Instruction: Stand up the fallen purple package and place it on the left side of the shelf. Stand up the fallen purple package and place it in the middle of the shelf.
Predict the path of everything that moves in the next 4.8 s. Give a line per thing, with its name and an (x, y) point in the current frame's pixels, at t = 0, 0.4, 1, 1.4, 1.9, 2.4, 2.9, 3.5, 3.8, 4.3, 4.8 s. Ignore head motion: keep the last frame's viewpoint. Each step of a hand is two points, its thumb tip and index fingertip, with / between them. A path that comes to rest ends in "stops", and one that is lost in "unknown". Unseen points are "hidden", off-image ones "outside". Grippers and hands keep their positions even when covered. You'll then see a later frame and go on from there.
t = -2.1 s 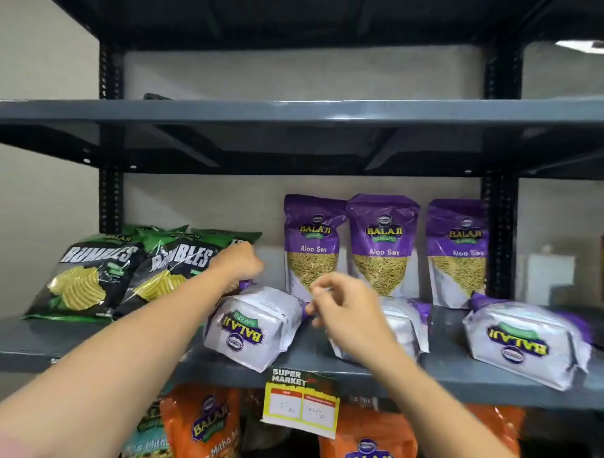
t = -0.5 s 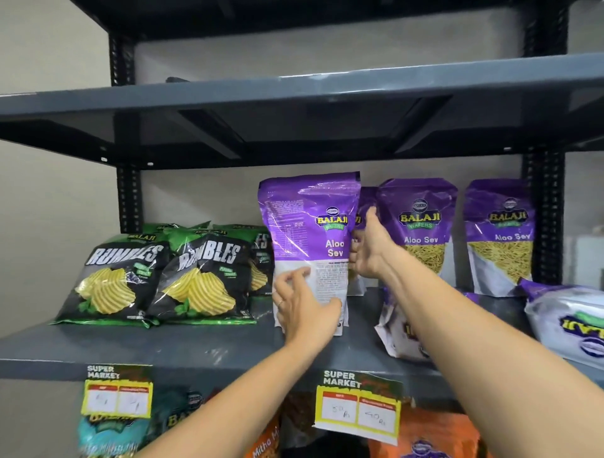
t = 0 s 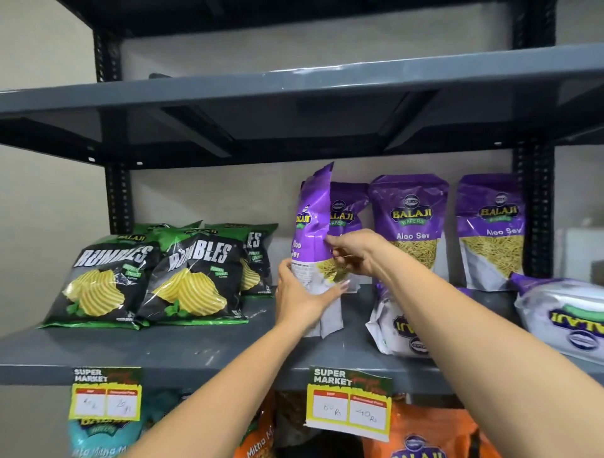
purple Balaji Aloo Sev pouch: (316, 250) (306, 251) (307, 251) (300, 253) (288, 260) stops
purple Balaji Aloo Sev pouch: (406, 327) (406, 327) (406, 327) (406, 327) (406, 327) (421, 320) (419, 313) (411, 259) (403, 250) stops
left hand: (348, 284)/(301, 264) (301, 292)/(302, 274) (312, 296)/(288, 271) (306, 311)/(293, 284) (281, 278)/(235, 249) (413, 270)/(405, 282) (410, 279)/(358, 249) (420, 273)/(380, 233) (414, 288)/(374, 227) (435, 300)/(407, 269) (441, 258)/(398, 261)
right hand: (324, 239)/(334, 249) (308, 251)/(314, 246) (313, 233)/(322, 232) (305, 236)/(314, 233) (341, 199)/(344, 212) (440, 282)/(455, 311) (435, 278)/(453, 253) (435, 258)/(452, 226) (429, 265)/(451, 229) (434, 244)/(424, 255) (416, 265)/(413, 255)

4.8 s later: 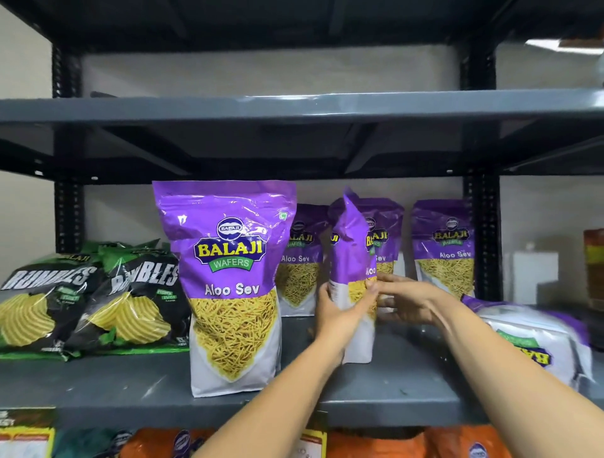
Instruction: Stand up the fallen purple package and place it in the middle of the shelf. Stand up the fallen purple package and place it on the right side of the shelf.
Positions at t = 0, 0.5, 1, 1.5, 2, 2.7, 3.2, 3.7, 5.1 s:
purple Balaji Aloo Sev pouch: (530, 342) (530, 342) (530, 342) (530, 342) (530, 342) (556, 355) (498, 277) (481, 270) (475, 270)
left hand: (382, 285)/(348, 286) (334, 270)/(327, 288) (364, 291)/(332, 289) (366, 304)/(331, 296) (471, 410)/(422, 322) (542, 316)/(532, 334) (512, 324)/(466, 275) (494, 328)/(437, 269) (437, 273)/(434, 281)
right hand: (363, 290)/(365, 278) (368, 291)/(381, 282) (364, 316)/(359, 293) (372, 328)/(373, 302) (476, 284)/(490, 279) (557, 315)/(573, 333) (513, 289)/(526, 243) (527, 272)/(531, 255) (513, 288)/(495, 277)

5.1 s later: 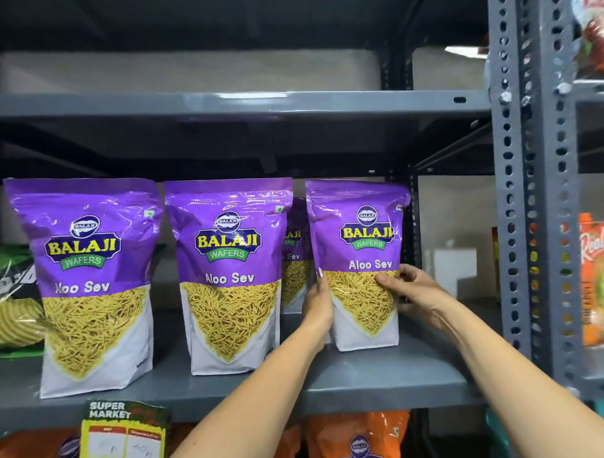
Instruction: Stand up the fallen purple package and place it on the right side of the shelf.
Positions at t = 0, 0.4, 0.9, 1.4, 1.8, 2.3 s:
left hand: (322, 269)/(330, 278) (383, 301)/(322, 270) (369, 318)/(322, 279) (345, 317)/(299, 276) (210, 285)/(174, 287) (216, 288)/(203, 288)
right hand: (376, 281)/(377, 272) (380, 327)/(369, 290) (371, 335)/(375, 299) (372, 305)/(422, 264) (245, 303)/(276, 260) (248, 300)/(280, 266)

